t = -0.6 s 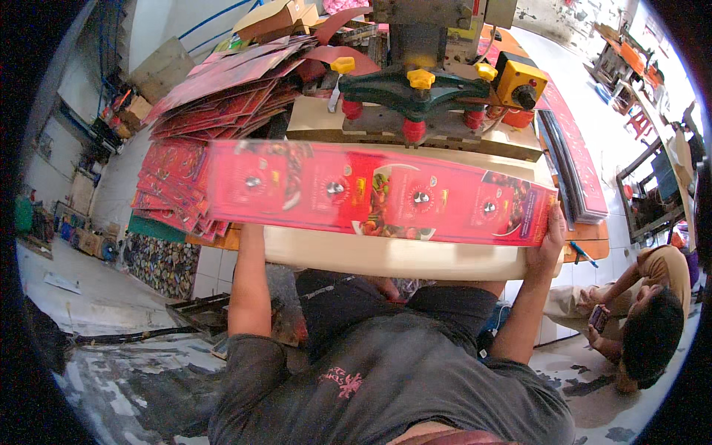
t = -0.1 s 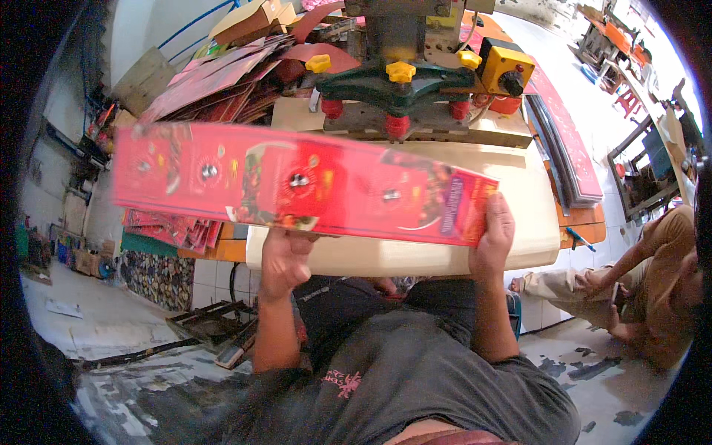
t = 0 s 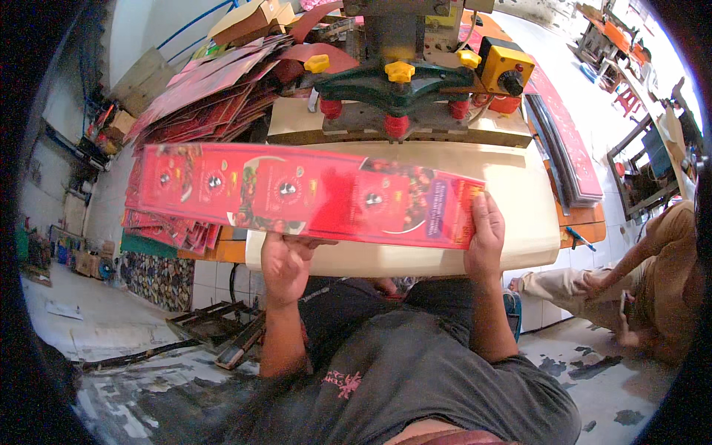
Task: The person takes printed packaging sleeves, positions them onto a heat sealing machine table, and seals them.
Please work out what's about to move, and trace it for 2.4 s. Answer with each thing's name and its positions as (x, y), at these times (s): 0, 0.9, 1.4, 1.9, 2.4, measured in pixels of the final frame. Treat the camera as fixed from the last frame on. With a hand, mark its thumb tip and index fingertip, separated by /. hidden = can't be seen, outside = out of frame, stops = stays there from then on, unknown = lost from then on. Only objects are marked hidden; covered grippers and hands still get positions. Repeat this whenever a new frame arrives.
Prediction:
long red printed packaging sleeve: (303, 194) (189, 132) (193, 82) (205, 78) (198, 78)
left hand: (288, 248)/(291, 204) (149, 154)/(155, 143) (155, 100)/(160, 98) (165, 98)/(166, 96) (161, 101)/(162, 100)
right hand: (482, 196)/(467, 187) (458, 201)/(458, 210) stops

